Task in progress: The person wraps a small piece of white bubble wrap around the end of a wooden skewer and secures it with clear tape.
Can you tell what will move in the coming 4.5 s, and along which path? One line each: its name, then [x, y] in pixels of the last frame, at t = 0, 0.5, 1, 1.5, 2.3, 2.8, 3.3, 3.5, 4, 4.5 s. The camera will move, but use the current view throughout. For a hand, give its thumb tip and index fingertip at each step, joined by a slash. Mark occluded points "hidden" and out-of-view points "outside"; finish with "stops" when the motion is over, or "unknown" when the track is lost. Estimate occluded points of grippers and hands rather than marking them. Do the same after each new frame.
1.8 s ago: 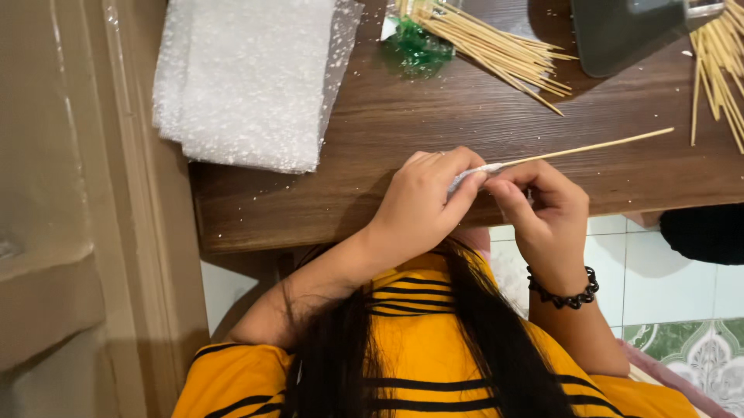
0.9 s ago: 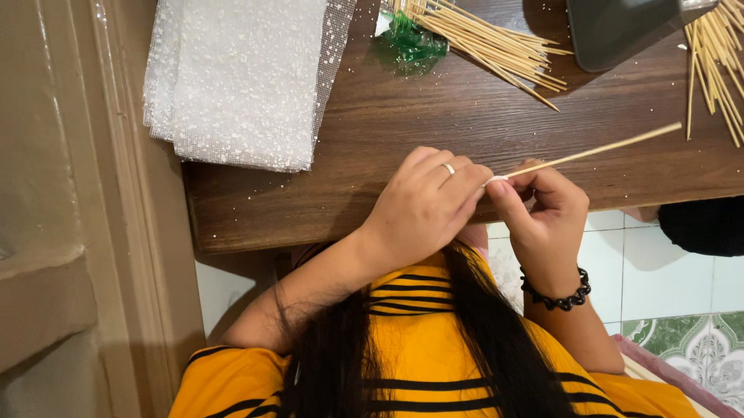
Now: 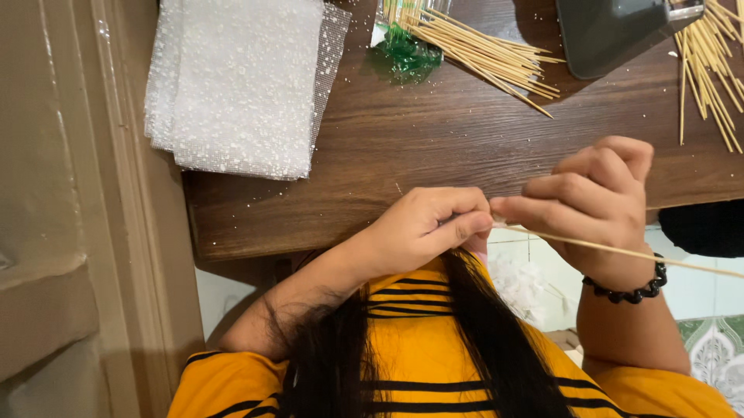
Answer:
wooden skewer: [604, 247] [590, 256] [562, 231] [570, 202] [584, 156] [573, 264] [570, 275] [566, 274] [572, 290] [551, 266]
small piece of white bubble wrap: [496, 224] [489, 223] [493, 220] [481, 200] [462, 171] [490, 235] [492, 243] [489, 244] [488, 250] [484, 244]
strip of clear tape: hidden [508, 178] [499, 194] [494, 191] [484, 186] hidden hidden hidden hidden [489, 214]
left hand: [488, 218]/[479, 240] [482, 221]/[481, 233] [485, 212]/[471, 215] [474, 190]/[460, 192] [454, 173]/[461, 190] [487, 236]/[479, 229] [490, 246]/[475, 237] [485, 246]/[479, 234] [481, 250]/[474, 242] [484, 247]/[468, 239]
right hand: [511, 209]/[494, 203] [550, 167]/[646, 82] [510, 189]/[487, 192] [472, 211]/[484, 202] [504, 218]/[504, 204] [484, 210]/[479, 263] [495, 233]/[484, 224] [483, 213]/[466, 231] [496, 259]/[475, 266] [503, 192]/[476, 176]

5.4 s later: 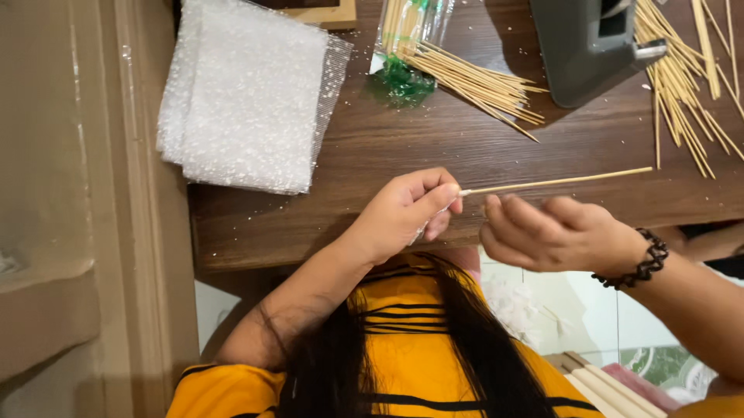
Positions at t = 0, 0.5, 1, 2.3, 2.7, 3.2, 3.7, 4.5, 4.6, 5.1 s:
wooden skewer: [549, 182] [577, 237] [571, 197] [597, 180] [572, 172] [592, 226] [580, 189] [592, 158] [591, 153] [582, 143]
small piece of white bubble wrap: [421, 230] [474, 219] [470, 201] [391, 160] [389, 167] [482, 206] [461, 187] [453, 201] [462, 198] [461, 229]
strip of clear tape: hidden hidden hidden [496, 201] [481, 193] [487, 210] [469, 203] hidden hidden hidden
left hand: [458, 189]/[456, 212] [466, 216]/[463, 222] [462, 201]/[459, 207] [480, 194]/[471, 173] [473, 189]/[463, 174] [468, 200]/[472, 209] [454, 187]/[461, 188] [476, 201]/[469, 167] [478, 191]/[467, 176] [472, 190]/[471, 187]
right hand: [504, 232]/[491, 221] [506, 234]/[469, 260] [497, 222]/[493, 220] [567, 245]/[566, 208] [485, 204]/[505, 192] [484, 220]/[481, 217] [494, 222]/[509, 171] [484, 182]/[491, 182] [489, 175]/[496, 185] [486, 184]/[492, 175]

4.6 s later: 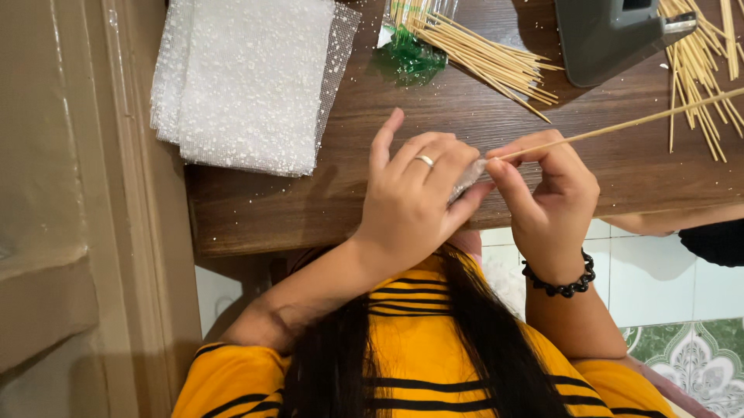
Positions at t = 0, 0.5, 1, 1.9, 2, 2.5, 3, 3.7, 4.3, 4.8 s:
wooden skewer: [607, 130] [597, 120] [578, 126] [586, 121] [578, 115] [578, 130] [569, 128] [546, 126] [567, 134] [546, 128]
small piece of white bubble wrap: [467, 179] [465, 212] [457, 227] [465, 232] [467, 213] [452, 233] [457, 219] [463, 228] [451, 249] [451, 237]
left hand: [485, 172]/[474, 156] [478, 171]/[477, 167] [483, 199]/[484, 208] [491, 209]/[499, 205] [495, 197]/[490, 174] [489, 206]/[490, 208] [488, 201]/[480, 191] [484, 206]/[478, 196] [492, 210]/[495, 232] [476, 195]/[487, 194]
right hand: [496, 155]/[503, 165] [493, 164]/[499, 154] [494, 187]/[491, 183] [506, 201]/[506, 199] [503, 179]/[510, 189] [497, 201]/[496, 188] [488, 183]/[491, 186] [492, 197]/[494, 201] [491, 206]/[495, 183] [482, 188]/[484, 192]

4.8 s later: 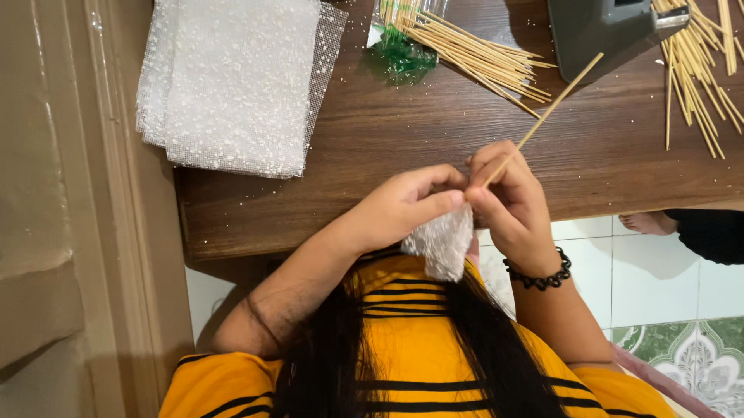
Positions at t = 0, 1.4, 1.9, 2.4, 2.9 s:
wooden skewer: [535, 128] [464, 123] [448, 131] [455, 129] [445, 143]
small piece of white bubble wrap: [442, 239] [478, 16] [451, 30] [481, 34] [480, 23]
left hand: [466, 197]/[478, 195] [471, 93]/[485, 93] [464, 111]/[450, 108] [470, 102]/[472, 113] [465, 97]/[466, 110]
right hand: [472, 190]/[474, 193] [462, 144]/[436, 138] [448, 152]/[423, 145] [449, 153]/[428, 145] [449, 155]/[422, 143]

